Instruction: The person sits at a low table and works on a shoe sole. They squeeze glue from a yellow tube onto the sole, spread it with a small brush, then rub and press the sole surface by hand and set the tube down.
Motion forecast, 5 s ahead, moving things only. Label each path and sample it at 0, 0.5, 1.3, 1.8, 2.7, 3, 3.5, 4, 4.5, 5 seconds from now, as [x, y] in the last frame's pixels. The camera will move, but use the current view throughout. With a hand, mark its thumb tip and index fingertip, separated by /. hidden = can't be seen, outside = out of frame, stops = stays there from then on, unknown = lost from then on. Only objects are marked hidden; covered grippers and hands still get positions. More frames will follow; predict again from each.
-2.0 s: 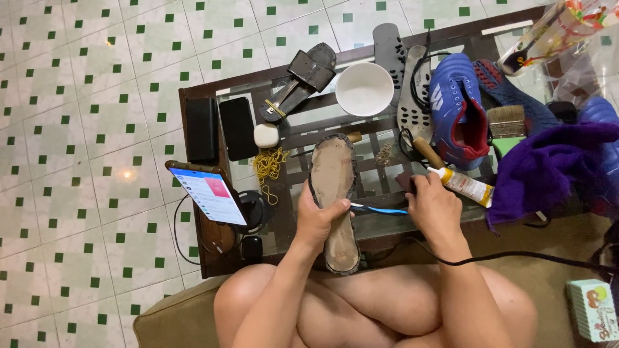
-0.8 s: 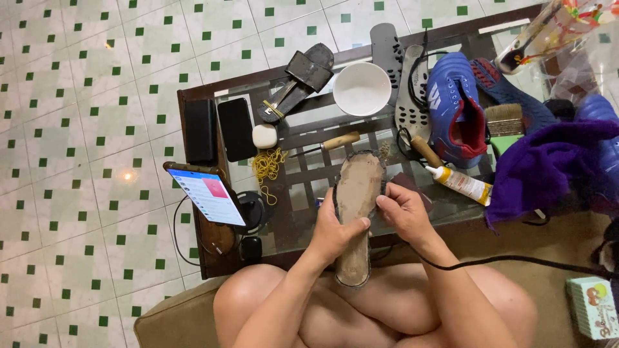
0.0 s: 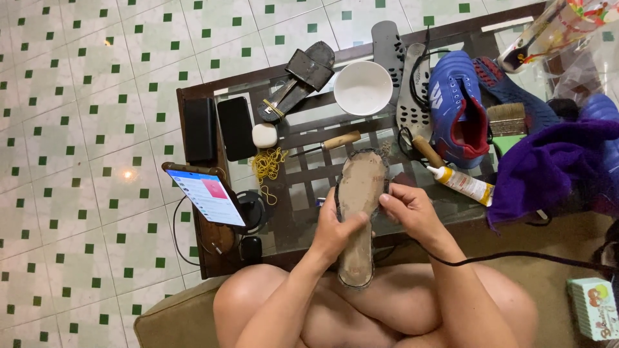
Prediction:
left hand: [375, 215]/[362, 201] [365, 201]/[357, 209] [360, 198]/[358, 204] [352, 192]/[353, 196] [350, 191]/[351, 191] [352, 191]/[350, 190] [342, 188]/[343, 186] [349, 191]/[349, 191] [352, 191]/[351, 195] [352, 191]/[354, 192]
right hand: [380, 195]/[390, 215] [364, 203]/[375, 216] [362, 204]/[371, 215] [365, 210]/[370, 215] [354, 216]/[362, 212] [349, 215]/[358, 208] [356, 214]/[361, 211] [351, 215]/[360, 209] [360, 200]/[360, 210] [363, 200]/[367, 215]

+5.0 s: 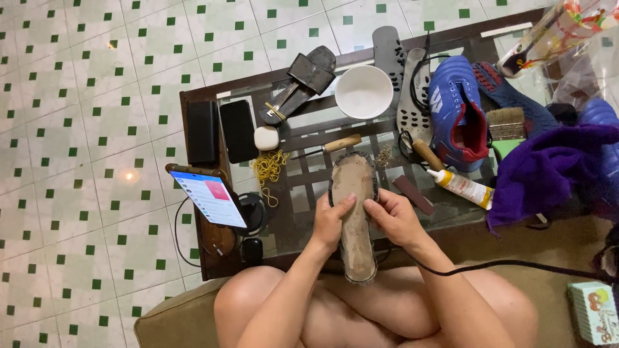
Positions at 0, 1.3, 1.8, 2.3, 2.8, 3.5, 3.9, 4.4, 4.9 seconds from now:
left hand: [353, 192]/[354, 194] [361, 199]/[361, 203] [367, 201]/[363, 203] stops
right hand: [364, 201]/[367, 216] [377, 190]/[383, 216] [389, 182]/[381, 213] [368, 193]/[376, 210] [374, 190]/[370, 212] [382, 188]/[371, 208] stops

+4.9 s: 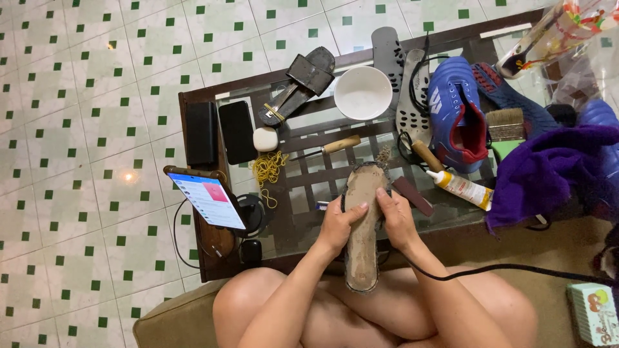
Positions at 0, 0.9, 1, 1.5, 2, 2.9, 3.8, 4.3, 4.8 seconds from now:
worn tan shoe sole: [364, 224] [364, 226] [364, 226] [366, 227] [357, 219] [357, 217] [355, 217] [348, 214] [348, 213]
left hand: [369, 202]/[365, 205] [367, 203]/[363, 203] [369, 204]/[365, 204] [371, 207]/[367, 207] [356, 196]/[354, 196] [357, 198]/[354, 197] [351, 193]/[350, 193] [342, 190]/[341, 189] [342, 189]/[340, 187]
right hand: [381, 193]/[368, 207] [367, 193]/[373, 207] [390, 181]/[382, 201] [399, 176]/[387, 200] [390, 183]/[372, 206] [382, 194]/[380, 203] [379, 193]/[376, 196] [422, 182]/[412, 177] [425, 191]/[412, 194]

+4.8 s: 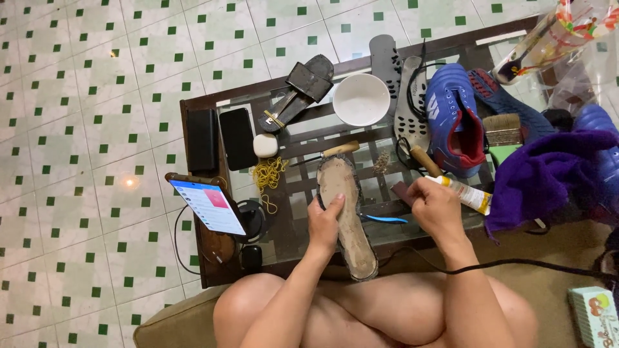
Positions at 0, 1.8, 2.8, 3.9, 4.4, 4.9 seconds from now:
worn tan shoe sole: [346, 217] [345, 208] [345, 209] [339, 205] [346, 212] [345, 214]
purple cloth: [549, 176] outside [540, 306] stops
small mint-green printed box: [594, 317] [594, 317] [594, 317] [594, 317] [594, 317] [591, 272]
left hand: [340, 194]/[339, 191] [335, 193]/[333, 187] [335, 194]/[334, 187] [331, 191]/[329, 184] [337, 196]/[336, 187] [335, 200]/[332, 196]
right hand: [422, 195]/[409, 199] outside outside unknown

